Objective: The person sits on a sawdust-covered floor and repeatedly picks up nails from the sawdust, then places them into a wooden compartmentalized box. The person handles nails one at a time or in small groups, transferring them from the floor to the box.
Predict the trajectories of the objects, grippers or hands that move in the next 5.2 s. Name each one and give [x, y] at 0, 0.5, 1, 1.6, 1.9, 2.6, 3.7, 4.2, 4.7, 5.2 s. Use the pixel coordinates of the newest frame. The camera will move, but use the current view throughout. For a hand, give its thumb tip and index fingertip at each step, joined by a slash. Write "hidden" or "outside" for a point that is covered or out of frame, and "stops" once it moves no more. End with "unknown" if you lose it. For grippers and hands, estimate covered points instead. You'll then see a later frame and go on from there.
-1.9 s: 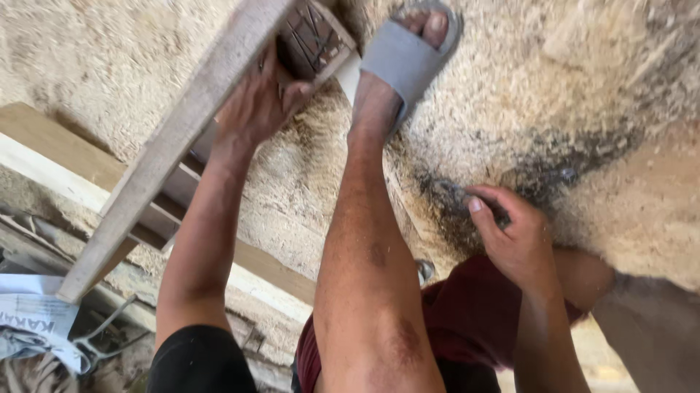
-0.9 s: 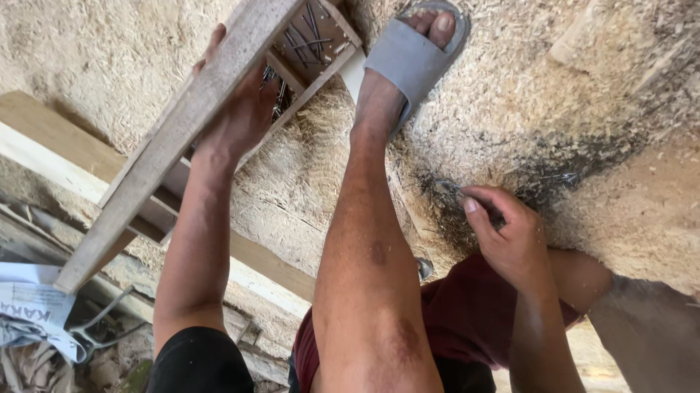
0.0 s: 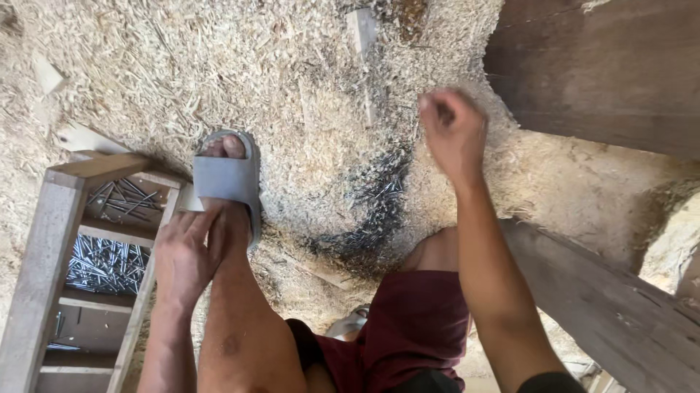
thin rusty nail: hidden hidden [436, 58] [367, 111] hidden hidden hidden hidden hidden hidden
long rusty nail: hidden hidden hidden hidden hidden hidden hidden [238, 167] [246, 170] [271, 145]
left hand: [220, 221]/[216, 209] [293, 181]/[294, 165] [345, 119]/[357, 104] [369, 122]/[372, 114] [283, 132]/[291, 146] [119, 301]/[118, 308] [237, 141]/[251, 153] [203, 141]/[224, 152] [217, 143]/[234, 152] [257, 107]/[276, 124]
right hand: [422, 102]/[423, 104] outside [446, 43]/[448, 45] [407, 109]/[403, 120] [412, 63]/[414, 59] [417, 51]/[415, 48] [336, 156]/[335, 164] [416, 26]/[424, 23] [415, 30]/[412, 14] [450, 30]/[451, 12]

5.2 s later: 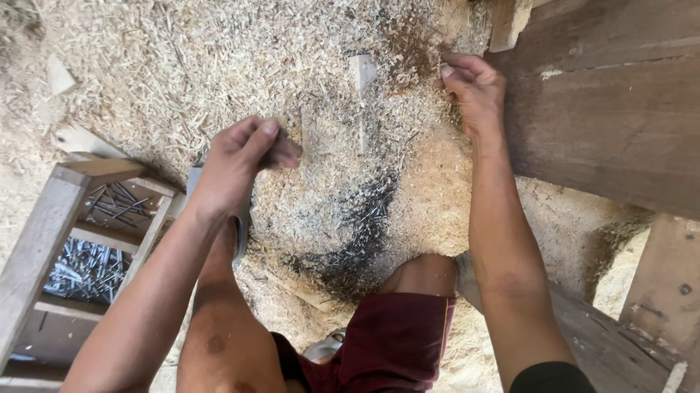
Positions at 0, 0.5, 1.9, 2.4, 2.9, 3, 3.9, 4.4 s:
long rusty nail: [274, 159] [298, 139] hidden [351, 97] hidden hidden hidden hidden
left hand: [266, 123]/[281, 141] [283, 111]/[294, 129] [376, 86]/[378, 83] [341, 76]/[338, 84] [81, 293]/[70, 292] [73, 277]/[68, 271] [160, 194]/[150, 180] [381, 104]/[378, 91]
right hand: [444, 73]/[446, 58] [434, 56]/[426, 48] [407, 87]/[407, 85] [401, 86]/[408, 78] [363, 97]/[361, 88] [315, 133]/[310, 120] [429, 75]/[428, 72] [414, 106]/[406, 106]

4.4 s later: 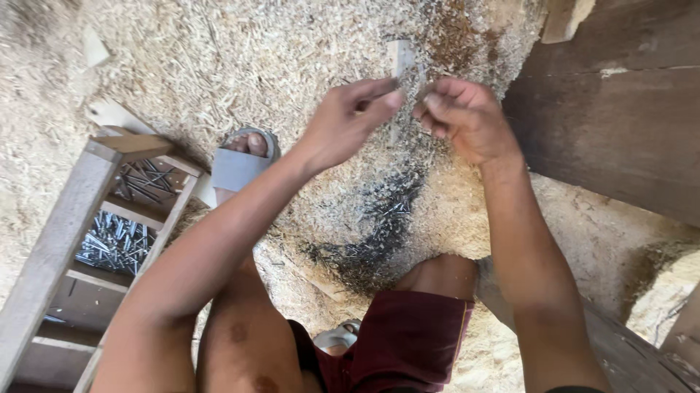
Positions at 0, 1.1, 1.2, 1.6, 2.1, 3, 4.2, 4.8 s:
small bunch of nails: hidden hidden hidden hidden hidden hidden [252, 99] [269, 87]
left hand: [398, 96]/[395, 83] [86, 264]/[76, 272] [89, 259]/[58, 270] [107, 244]/[100, 238] [184, 225]/[170, 211] [190, 222]/[180, 205] [240, 73]/[262, 89] [378, 44]/[383, 50]
right hand: [431, 99]/[422, 99] [447, 52]/[454, 45] [453, 46]/[458, 29] [468, 32]/[456, 20] [446, 47]/[436, 16] [405, 64]/[411, 64] [410, 19]/[419, 11] [404, 83]/[410, 78]

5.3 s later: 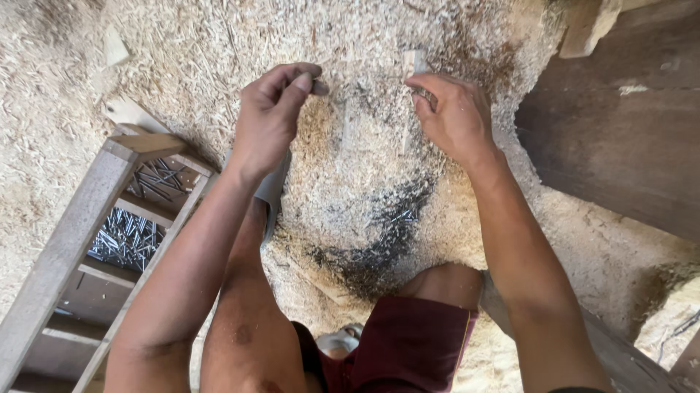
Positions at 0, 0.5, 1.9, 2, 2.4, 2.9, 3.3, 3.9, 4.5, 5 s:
small bunch of nails: [316, 83] [333, 119] [164, 243] [154, 259] [132, 277] [107, 300] hidden hidden hidden hidden
bunch of rusty nails: hidden hidden hidden hidden hidden hidden [168, 211] [204, 192] hidden hidden
left hand: [310, 78]/[322, 73] [328, 92]/[338, 108] [139, 231]/[151, 224] [132, 241]/[141, 234] [124, 250]/[134, 245] [75, 295]/[87, 286] [88, 278]/[101, 268] [101, 212]/[119, 197] [165, 268]/[180, 262] [291, 135]/[293, 131]
right hand: [415, 95]/[408, 82] [424, 94]/[424, 87] [444, 4]/[450, 4] [429, 16]/[430, 14] [403, 32]/[406, 30] [154, 194]/[139, 202] [156, 186]/[144, 199] [205, 174]/[192, 186] [226, 183]/[221, 181] [419, 76]/[420, 68]

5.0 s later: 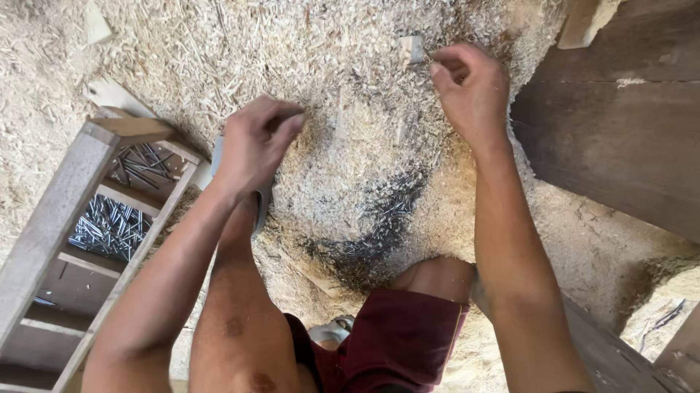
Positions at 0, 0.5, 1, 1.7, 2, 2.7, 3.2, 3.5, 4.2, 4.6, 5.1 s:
bunch of rusty nails: hidden hidden hidden hidden hidden hidden hidden hidden hidden [456, 114] [433, 134]
short dark nail: hidden hidden hidden hidden hidden hidden hidden hidden [391, 16] outside hidden
left hand: [298, 124]/[299, 120] [386, 95]/[385, 86] [427, 117]/[430, 100] [384, 107]/[395, 106] [402, 73]/[402, 75] [481, 28]/[473, 24] [407, 74]/[404, 73] [389, 95]/[380, 94] [392, 89]/[389, 90] [362, 10]/[361, 12] [377, 118]/[380, 98]
right hand: [431, 71]/[433, 63] [432, 66]/[438, 62] [442, 92]/[438, 89] [459, 49]/[465, 52] [460, 44]/[466, 45] [490, 58]/[500, 38] [436, 69]/[441, 70] [493, 63]/[490, 59] [439, 106]/[438, 110] [504, 94]/[459, 74] [493, 113]/[437, 91]

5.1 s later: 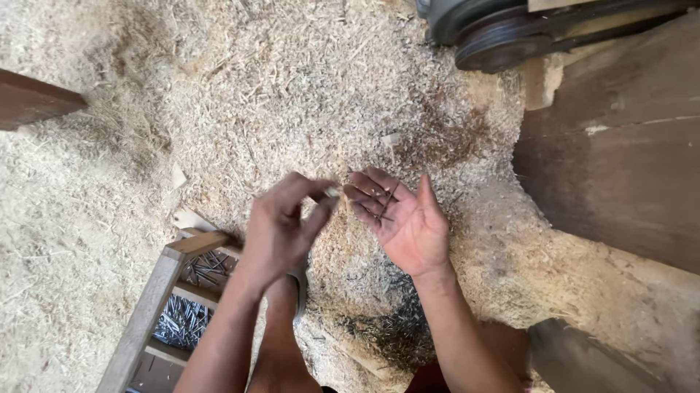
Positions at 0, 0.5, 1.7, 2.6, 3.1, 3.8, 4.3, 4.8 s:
bunch of rusty nails: [381, 204] [349, 207] [297, 240] [283, 248] [297, 255] [285, 270] [292, 264] [294, 263]
left hand: [332, 203]/[331, 187] [311, 200]/[308, 189] [202, 301]/[201, 301] [291, 256]/[282, 254] [205, 334]/[211, 334] [230, 320]/[232, 307] [252, 295]/[270, 292] [226, 306]/[243, 301]
right hand: [428, 174]/[371, 171] [393, 173]/[335, 177] [321, 196]/[279, 215] [310, 215]/[261, 228] [295, 244]/[280, 231] [294, 228]/[265, 248] [305, 219]/[271, 244] [311, 220]/[273, 239]

